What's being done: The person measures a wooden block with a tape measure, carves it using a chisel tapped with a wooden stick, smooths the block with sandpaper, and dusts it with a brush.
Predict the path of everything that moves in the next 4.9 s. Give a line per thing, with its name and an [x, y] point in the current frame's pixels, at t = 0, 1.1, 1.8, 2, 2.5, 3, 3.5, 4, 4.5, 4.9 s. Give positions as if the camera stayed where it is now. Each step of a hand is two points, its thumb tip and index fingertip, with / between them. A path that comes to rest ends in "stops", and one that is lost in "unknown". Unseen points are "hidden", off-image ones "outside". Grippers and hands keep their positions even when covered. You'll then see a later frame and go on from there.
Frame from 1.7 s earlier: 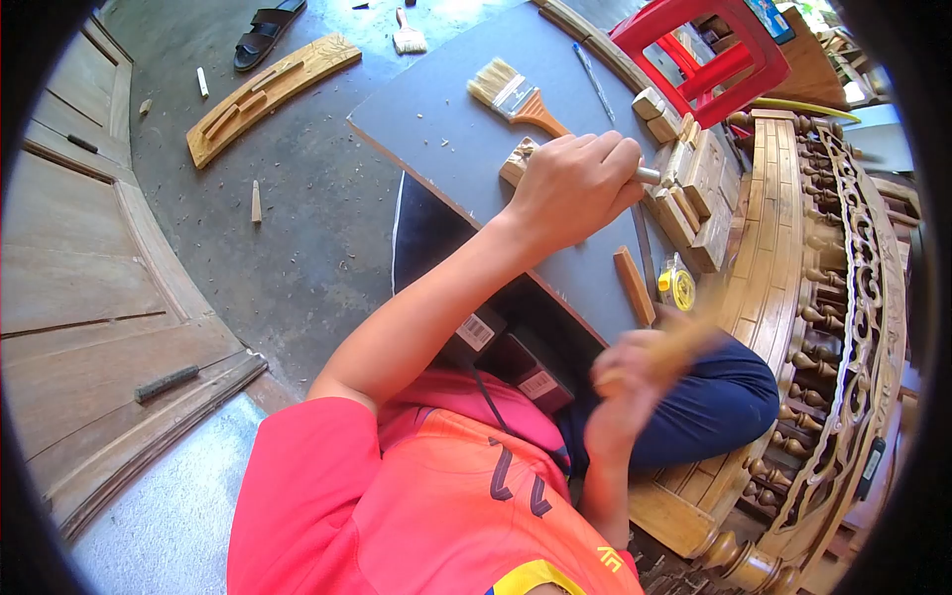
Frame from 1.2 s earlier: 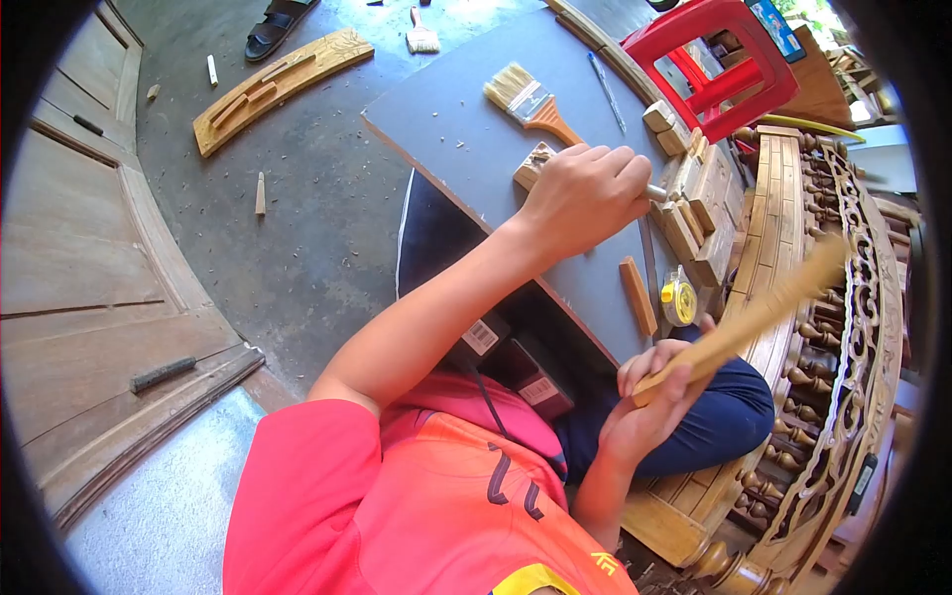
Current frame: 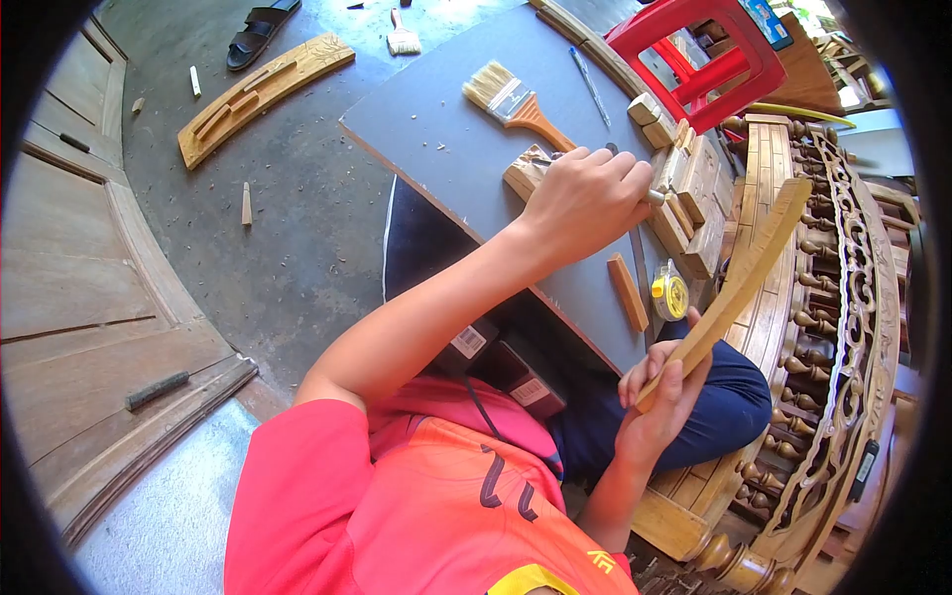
curved wooden stick: [736, 295] [773, 340] [775, 332] [776, 330] [757, 322] [717, 277] [732, 279] [743, 272] [667, 244] [677, 246]
left hand: [643, 206]/[632, 187] [645, 207]/[634, 188] [646, 201]/[636, 184] [647, 194]/[635, 178] [640, 180]/[628, 173] [645, 187]/[631, 179] [647, 193]/[634, 182] [648, 185]/[630, 172] [645, 175]/[626, 163] [637, 174]/[622, 164]
right hand: [682, 359]/[696, 315] [729, 376]/[741, 331] [721, 376]/[737, 327] [720, 375]/[738, 327] [699, 363]/[722, 317] [657, 348]/[681, 312] [677, 349]/[698, 307] [687, 350]/[712, 303] [634, 352]/[658, 309] [652, 344]/[661, 303]

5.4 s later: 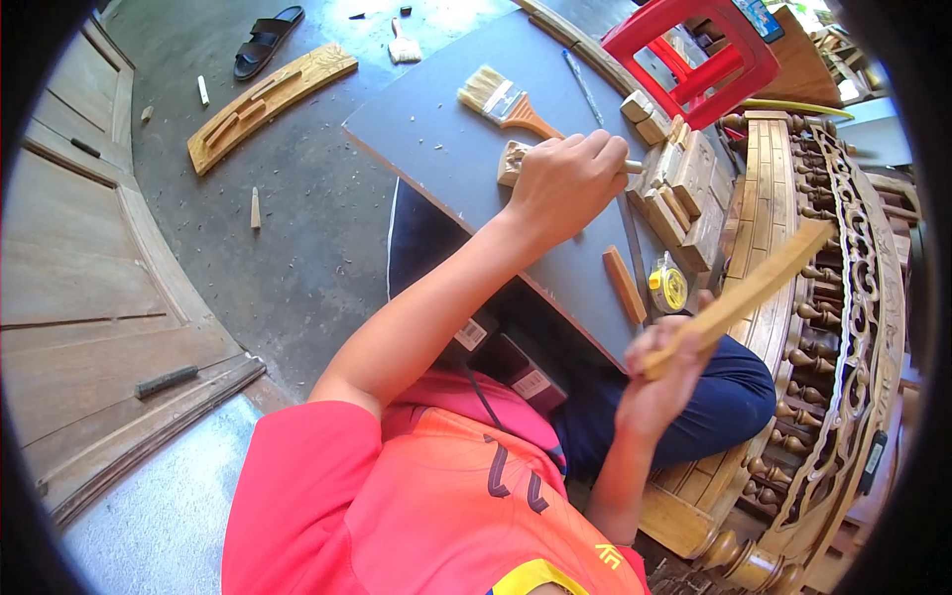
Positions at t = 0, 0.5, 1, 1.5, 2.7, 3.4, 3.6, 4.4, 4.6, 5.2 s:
curved wooden stick: [741, 299] [683, 251] [710, 266] [716, 264] [715, 256] [715, 256] [712, 257] [789, 272] [696, 283] [767, 288]
left hand: [626, 171]/[612, 161] [616, 163]/[600, 155] [635, 194]/[623, 179] [636, 180]/[620, 167] [647, 167]/[629, 157] [648, 173]/[630, 161] [646, 171]/[628, 158] [639, 159]/[618, 152] [636, 159]/[616, 151] [632, 163]/[610, 156]
right hand: [698, 328]/[705, 294] [653, 323]/[657, 286] [676, 324]/[676, 288] [678, 330]/[680, 288] [675, 326]/[682, 283] [675, 326]/[681, 284] [670, 329]/[676, 286] [746, 335]/[748, 283] [679, 335]/[695, 290] [700, 316]/[701, 278]

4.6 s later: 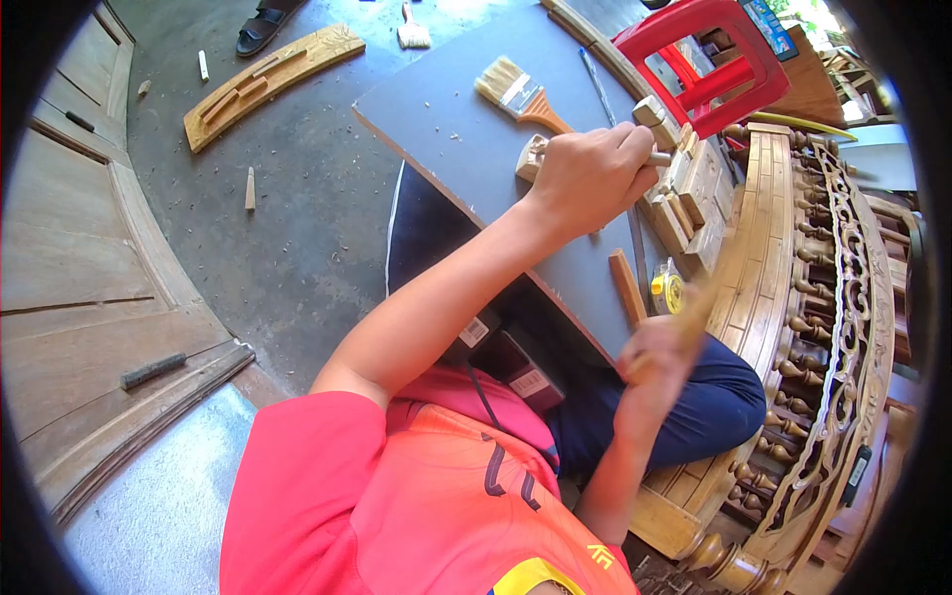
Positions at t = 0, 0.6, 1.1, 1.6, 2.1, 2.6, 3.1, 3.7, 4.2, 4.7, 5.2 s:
curved wooden stick: [705, 293] [773, 304] [647, 238] [744, 299] [722, 280] [722, 280] [720, 272] [790, 354] [677, 285] [669, 335] [628, 288]
small chisel: [604, 155] [602, 159] [589, 150] [633, 172] [595, 163] [612, 174] [616, 160] [613, 162] [607, 175] [604, 179] [599, 171]
left hand: [654, 166]/[636, 156] [649, 169]/[628, 160] [644, 160]/[626, 151] [675, 204]/[668, 189] [632, 187]/[622, 173] [660, 205]/[643, 190] [662, 178]/[640, 169] [658, 183]/[635, 171] [647, 203]/[625, 194] [634, 211]/[614, 200] [629, 205]/[607, 191]
right hand: [686, 343]/[702, 299] [707, 326]/[708, 288] [620, 328]/[640, 290] [715, 341]/[711, 304] [687, 333]/[687, 296] [686, 334]/[687, 297] [682, 331]/[683, 294] [735, 372]/[757, 333] [627, 345]/[637, 308] [584, 351]/[598, 323] [580, 334]/[587, 308]

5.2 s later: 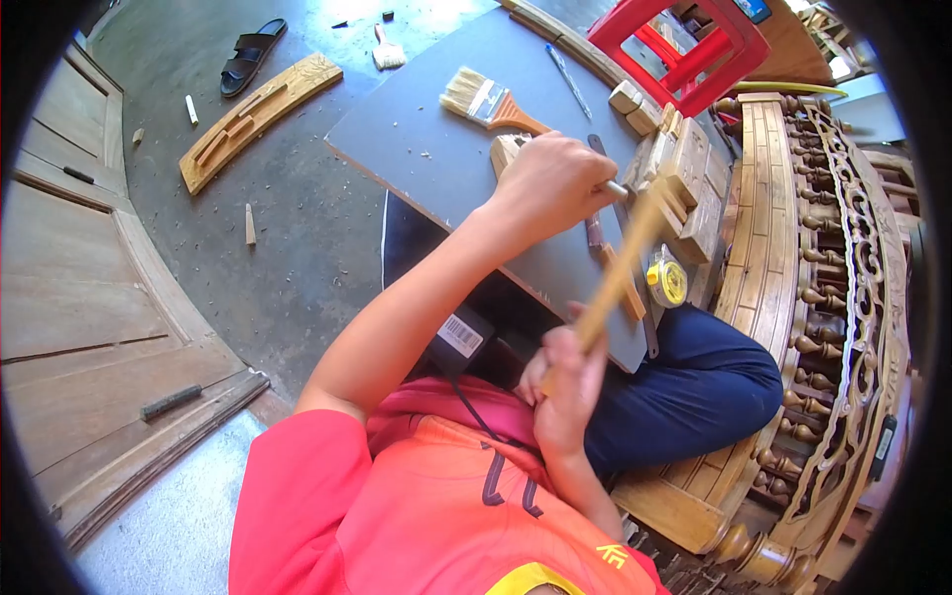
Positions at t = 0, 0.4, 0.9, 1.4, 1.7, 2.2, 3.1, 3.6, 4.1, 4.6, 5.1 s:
curved wooden stick: [613, 283] [632, 262] [686, 266] [671, 268] [683, 276] [698, 282] [807, 303] [718, 248] [740, 259] [744, 255] [747, 250]
small chisel: [571, 167] [566, 161] [574, 168] [447, 177] [569, 208] [585, 167] [581, 159] [567, 155] [584, 166] stops
carved wooden block: [507, 155] [507, 155] [507, 155] [541, 184] [514, 176] stops
left hand: [607, 197]/[583, 186] [603, 191]/[583, 179] [617, 198]/[602, 180] [526, 221]/[490, 166] [627, 244]/[599, 214] [643, 181]/[625, 168] [633, 162]/[610, 151] [622, 159]/[598, 151] [645, 179]/[626, 165] [642, 169]/[624, 156] [640, 167]/[621, 151]
right hand: [566, 335]/[575, 308] [587, 307]/[589, 280] [635, 319]/[636, 287] [628, 326]/[630, 294] [645, 326]/[643, 297] [669, 329]/[657, 297] [762, 312]/[756, 269] [674, 313]/[676, 270] [711, 313]/[701, 271] unknown

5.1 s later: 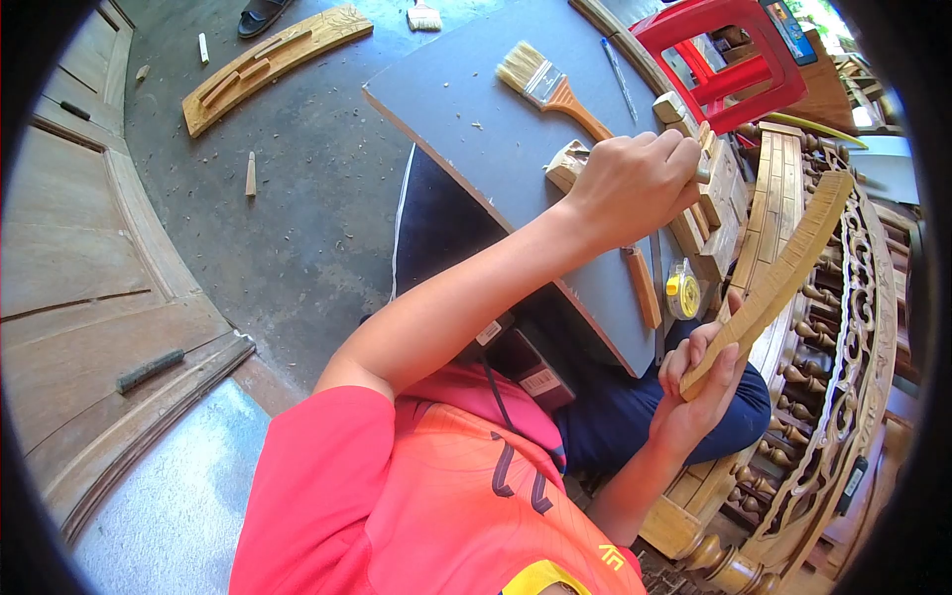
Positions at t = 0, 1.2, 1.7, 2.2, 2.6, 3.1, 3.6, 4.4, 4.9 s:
curved wooden stick: [779, 286] [824, 311] [816, 305] [827, 327] [797, 275] [755, 232] [790, 267] [784, 259] [789, 258]
left hand: [693, 184]/[680, 165] [695, 183]/[683, 164] [697, 178]/[684, 160] [694, 161]/[678, 150] [691, 157]/[677, 148] [688, 155]/[670, 149] [698, 184]/[688, 170] [701, 176]/[689, 160] [703, 176]/[689, 160]
right hand: [740, 341]/[735, 294] [790, 356]/[784, 303] [781, 350]/[776, 298] [801, 341]/[794, 291] [767, 309]/[753, 268] [740, 307]/[725, 268] [769, 316]/[754, 273] [759, 318]/[749, 276] [763, 322]/[752, 276]

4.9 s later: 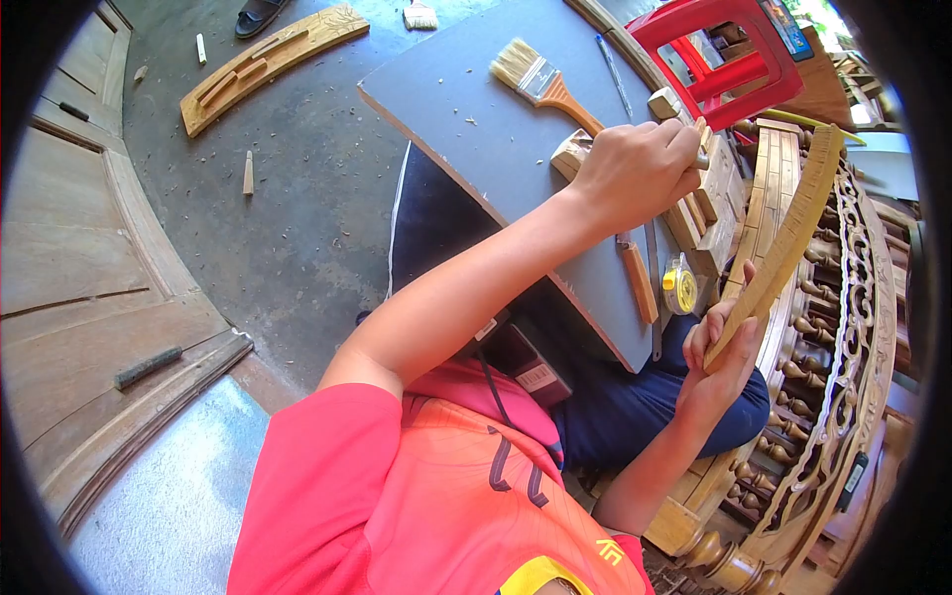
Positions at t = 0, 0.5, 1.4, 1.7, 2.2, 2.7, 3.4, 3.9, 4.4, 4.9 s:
curved wooden stick: [785, 250] [790, 251] [785, 249] [789, 248] [791, 250] [833, 331] [757, 268] [764, 271] [770, 265] [727, 247]
right hand: [760, 315]/[749, 269] [762, 317]/[752, 271] [757, 316]/[748, 269] [763, 316]/[752, 270] [760, 317]/[751, 270] [807, 363]/[800, 303] [716, 322]/[715, 284] [737, 321]/[732, 283] [741, 321]/[738, 282] [699, 314]/[700, 279]

